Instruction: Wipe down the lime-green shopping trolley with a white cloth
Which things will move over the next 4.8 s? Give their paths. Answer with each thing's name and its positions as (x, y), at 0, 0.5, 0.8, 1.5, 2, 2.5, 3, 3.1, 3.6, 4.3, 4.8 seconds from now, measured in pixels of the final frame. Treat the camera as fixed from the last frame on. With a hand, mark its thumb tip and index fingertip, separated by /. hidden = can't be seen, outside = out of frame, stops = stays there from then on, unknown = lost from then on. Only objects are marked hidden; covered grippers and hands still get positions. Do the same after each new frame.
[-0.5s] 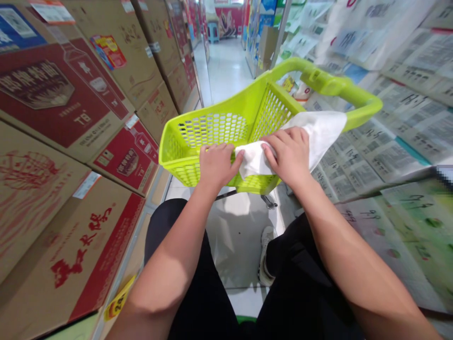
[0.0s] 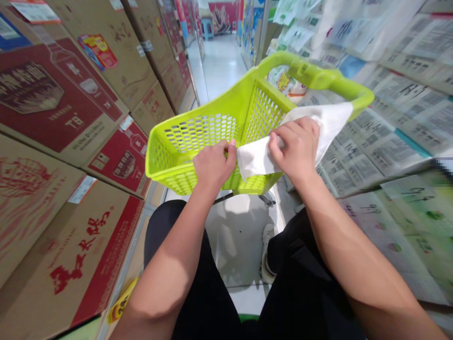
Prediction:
lime-green shopping trolley: (237, 135) (234, 138) (231, 139) (236, 137) (239, 118) (242, 108) (237, 123) (237, 123) (241, 122) (246, 121) (247, 118)
white cloth: (296, 140) (295, 142) (315, 127) (316, 125) (305, 110) (304, 97) (307, 97) (310, 96) (306, 98) (305, 100) (295, 110)
left hand: (233, 144)/(227, 154) (230, 147)/(228, 156) (226, 147)/(225, 155) (223, 142)/(223, 150) (226, 119)/(224, 129) (254, 108)/(254, 108) (267, 117)/(263, 115) (271, 118)/(266, 114) (273, 114)/(271, 103) (267, 109)/(257, 117) (262, 102)/(253, 96)
right hand: (276, 136)/(271, 137) (267, 145)/(265, 144) (307, 125)/(297, 124) (298, 122)/(291, 121) (280, 101)/(277, 101) (280, 87)/(281, 92) (293, 82)/(295, 84) (289, 84)/(293, 85) (279, 106)/(284, 109) (287, 95)/(287, 103) (272, 108)/(275, 116)

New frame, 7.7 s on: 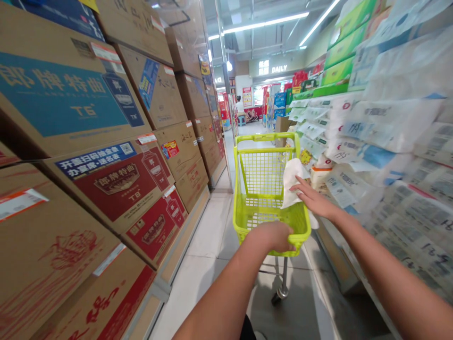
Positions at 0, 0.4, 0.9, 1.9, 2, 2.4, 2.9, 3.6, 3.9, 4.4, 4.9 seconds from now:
lime-green shopping trolley: (269, 198) (265, 197) (267, 201) (265, 198) (266, 198) (253, 198) (244, 194) (249, 197) stops
white cloth: (292, 183) (295, 197) (296, 189) (305, 199) (300, 193) (281, 185) (279, 205) (289, 240) (279, 231) (278, 234) (280, 238)
left hand: (298, 252)/(288, 240) (292, 240)/(287, 234) (305, 256)/(302, 251) (299, 249)/(300, 240) (295, 251)/(297, 241) (273, 251)/(271, 243) (268, 243)/(266, 239) (289, 218)/(292, 214) (265, 197)/(269, 197) (250, 201)/(247, 199) (231, 206)/(235, 194)
right hand: (297, 194)/(290, 192) (294, 209)/(292, 201) (296, 181)/(299, 179) (306, 193)/(308, 190) (301, 186)/(304, 184) (283, 182)/(288, 170) (277, 205)/(279, 185) (296, 210)/(304, 224) (291, 200)/(295, 218) (265, 251)/(268, 244) (271, 241)/(278, 246)

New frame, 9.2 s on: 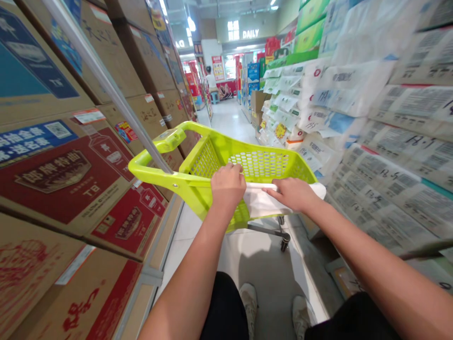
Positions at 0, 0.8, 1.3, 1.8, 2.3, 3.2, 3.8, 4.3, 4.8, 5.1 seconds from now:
lime-green shopping trolley: (230, 182) (234, 183) (232, 182) (231, 183) (234, 183) (234, 182) (237, 188) (234, 185) (252, 188) (251, 184)
white cloth: (280, 197) (282, 194) (284, 193) (288, 194) (272, 196) (288, 193) (297, 202) (295, 207) (309, 199) (318, 197)
left hand: (238, 174)/(241, 173) (242, 175)/(233, 181) (240, 173)/(231, 180) (236, 173)/(230, 180) (236, 169)/(230, 174) (230, 169)/(226, 174) (235, 181)/(236, 174) (232, 177)/(233, 175) (260, 181)/(256, 188) (264, 181)/(261, 188)
right hand: (265, 190)/(275, 192) (258, 181)/(262, 186) (261, 176)/(269, 187) (273, 175)/(278, 183) (249, 182)/(256, 188) (280, 176)/(285, 184) (292, 183)/(295, 190) (284, 190)/(288, 198) (314, 180)/(318, 189) (281, 181)/(285, 188)

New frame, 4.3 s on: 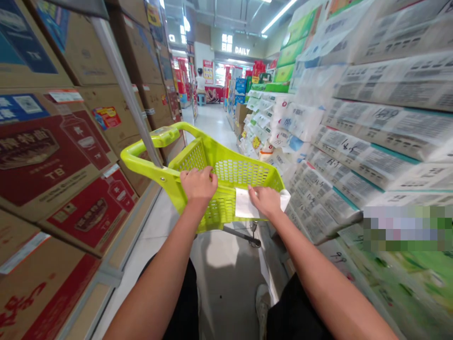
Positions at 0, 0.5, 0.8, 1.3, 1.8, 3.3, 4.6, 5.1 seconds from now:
lime-green shopping trolley: (211, 181) (225, 184) (225, 182) (221, 180) stops
white cloth: (257, 202) (268, 197) (273, 195) (253, 195) (263, 194) stops
left hand: (211, 174)/(211, 173) (232, 180)/(229, 185) (236, 180)/(233, 186) (233, 177)/(231, 182) (234, 182)/(232, 170) (233, 182)/(233, 178) (234, 183)/(233, 182) (235, 186)/(233, 187)
right hand: (250, 188)/(253, 196) (272, 183)/(275, 190) (248, 181)/(251, 188) (246, 180)/(251, 188) (265, 180)/(266, 186) (264, 181)/(267, 189) (266, 182)/(268, 189) (248, 187)/(252, 191)

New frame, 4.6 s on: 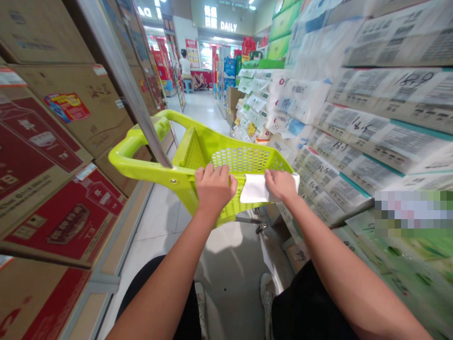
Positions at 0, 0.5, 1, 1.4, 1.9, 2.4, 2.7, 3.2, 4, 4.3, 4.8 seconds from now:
left hand: (230, 177)/(228, 176) (231, 179)/(229, 181) (234, 180)/(231, 181) (234, 180)/(230, 181) (231, 179)/(227, 182) (232, 180)/(229, 182) (234, 182)/(230, 181) (229, 179)/(227, 178) (227, 183)/(228, 170) (237, 183)/(231, 167) (224, 172)/(219, 173)
right hand: (266, 172)/(268, 180) (246, 179)/(250, 183) (246, 177)/(251, 184) (269, 172)/(272, 180) (258, 175)/(265, 184) (247, 181)/(253, 186) (262, 175)/(265, 181) (271, 172)/(272, 178) (263, 176)/(268, 179) (246, 177)/(252, 179) (261, 178)/(268, 181)

